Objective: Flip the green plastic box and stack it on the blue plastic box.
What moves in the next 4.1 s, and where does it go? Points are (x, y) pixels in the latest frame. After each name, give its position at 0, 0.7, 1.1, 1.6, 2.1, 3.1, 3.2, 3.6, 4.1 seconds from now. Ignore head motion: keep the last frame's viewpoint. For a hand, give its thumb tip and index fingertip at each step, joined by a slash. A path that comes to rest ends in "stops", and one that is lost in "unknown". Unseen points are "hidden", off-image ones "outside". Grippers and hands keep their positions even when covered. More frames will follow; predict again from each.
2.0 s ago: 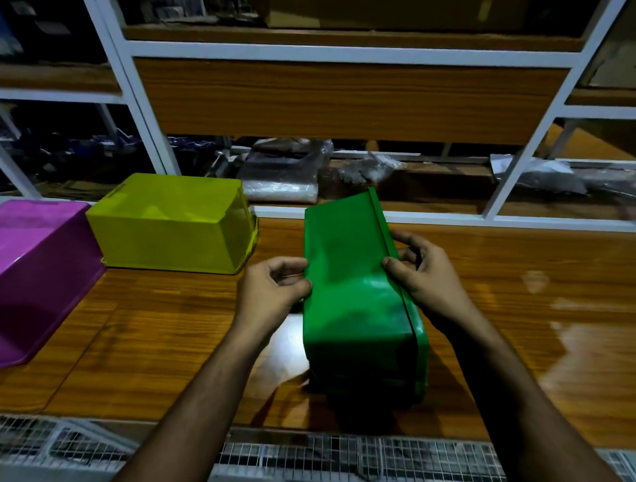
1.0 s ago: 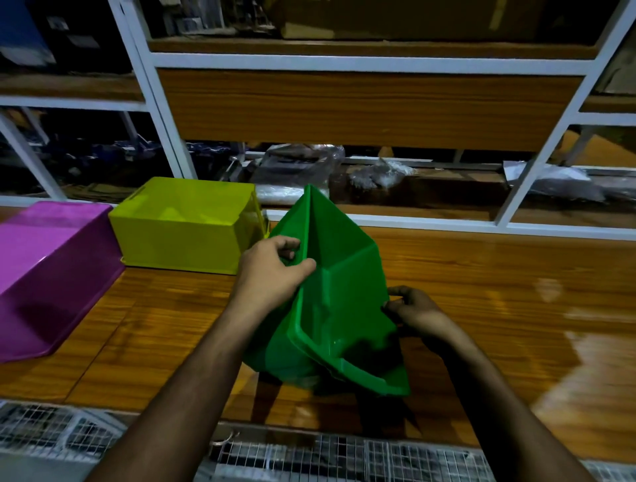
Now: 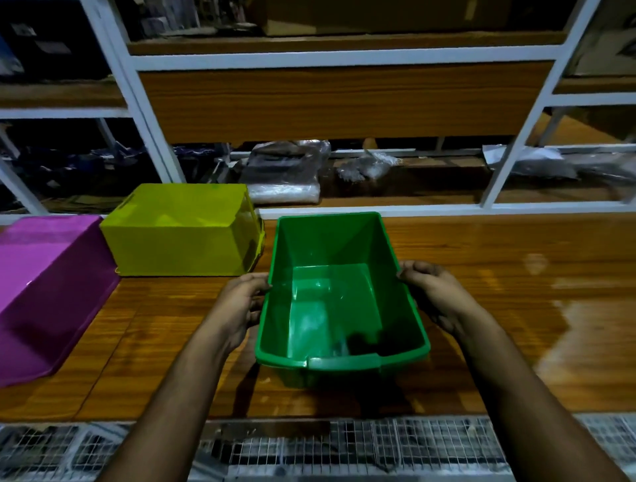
green plastic box: (338, 298) outside outside outside outside outside outside outside outside
left hand: (269, 288)/(279, 276) (583, 341)/(597, 330) outside outside outside outside outside outside outside
right hand: (398, 276)/(386, 272) outside outside unknown

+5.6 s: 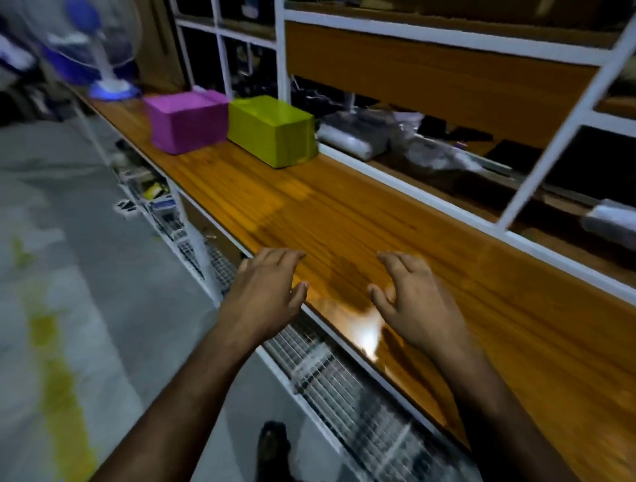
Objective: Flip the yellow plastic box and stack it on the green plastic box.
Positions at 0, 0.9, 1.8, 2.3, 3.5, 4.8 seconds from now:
yellow plastic box: (271, 130) (271, 130) (289, 168) (300, 186) (298, 169) (294, 175)
left hand: (310, 275)/(306, 241) (226, 115)/(230, 106) (256, 125)/(256, 122) (273, 136)/(280, 132) (262, 126)/(271, 119) (249, 131)/(257, 131)
right hand: (368, 282)/(378, 245) (249, 119)/(258, 111) (283, 132)/(302, 137) (289, 148)/(308, 159) (287, 125)/(306, 118) (299, 156)/(303, 160)

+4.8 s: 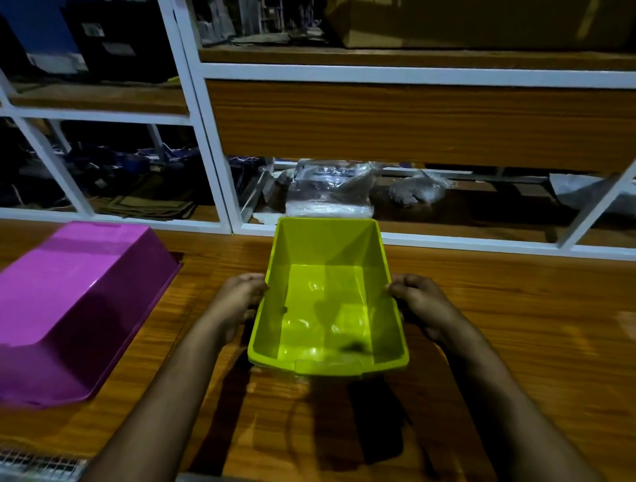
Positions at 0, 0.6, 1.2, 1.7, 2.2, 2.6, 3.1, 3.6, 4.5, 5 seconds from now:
yellow plastic box: (327, 298) (452, 371) outside hidden hidden hidden outside outside outside outside
left hand: (265, 289)/(275, 281) (381, 326)/(393, 314) outside unknown
right hand: (385, 291)/(380, 289) (543, 389)/(524, 383) unknown

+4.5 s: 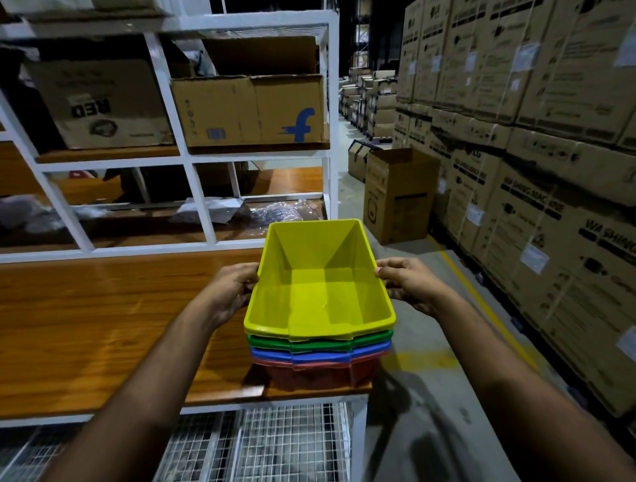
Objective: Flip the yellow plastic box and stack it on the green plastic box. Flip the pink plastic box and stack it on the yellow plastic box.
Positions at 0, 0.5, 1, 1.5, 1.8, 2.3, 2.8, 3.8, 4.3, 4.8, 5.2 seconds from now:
yellow plastic box: (318, 283) (323, 270) stops
left hand: (260, 280)/(276, 270) (243, 274)/(248, 267) (123, 320)/(124, 297) outside outside outside outside outside outside outside outside
right hand: (376, 272)/(369, 268) (374, 269)/(376, 258) (200, 317)/(203, 289) outside outside outside outside outside outside outside outside

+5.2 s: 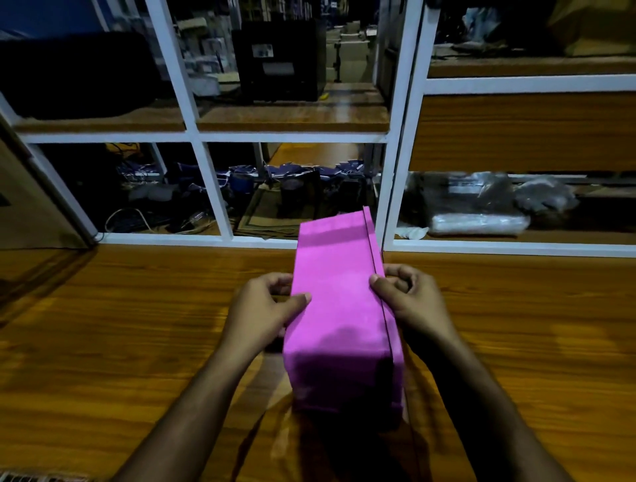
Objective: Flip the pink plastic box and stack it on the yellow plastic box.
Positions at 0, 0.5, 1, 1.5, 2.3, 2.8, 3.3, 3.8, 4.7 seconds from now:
pink plastic box: (343, 313) (324, 324) (312, 323) (314, 327) (510, 427) outside outside hidden hidden
left hand: (307, 297)/(299, 279) (327, 274)/(307, 257) (249, 306)/(257, 303) (247, 319)/(261, 303) (437, 364)/(466, 351) outside outside unknown
right hand: (371, 280)/(373, 274) (341, 291)/(328, 279) (374, 318)/(372, 284) (371, 317)/(370, 317) outside unknown

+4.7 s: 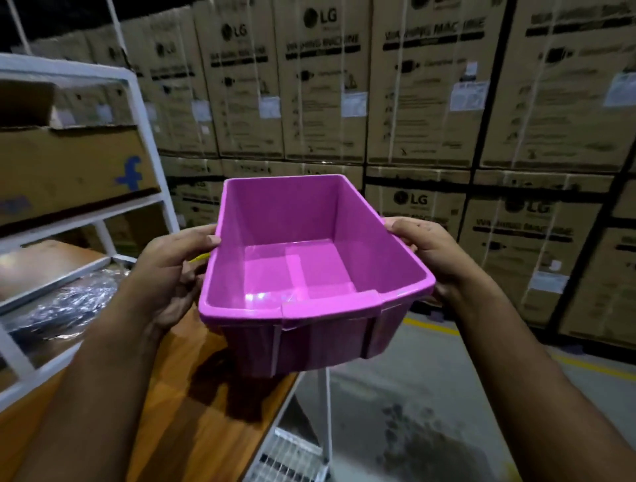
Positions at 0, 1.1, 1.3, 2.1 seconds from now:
pink plastic box: (306, 273) (282, 236) (280, 249) (281, 263)
left hand: (220, 245)/(238, 233) (241, 232)/(238, 222) (243, 253)/(238, 245) (248, 283)/(240, 280)
right hand: (381, 226)/(371, 233) (299, 205)/(290, 208) (298, 221)/(291, 223) (300, 240)/(296, 241)

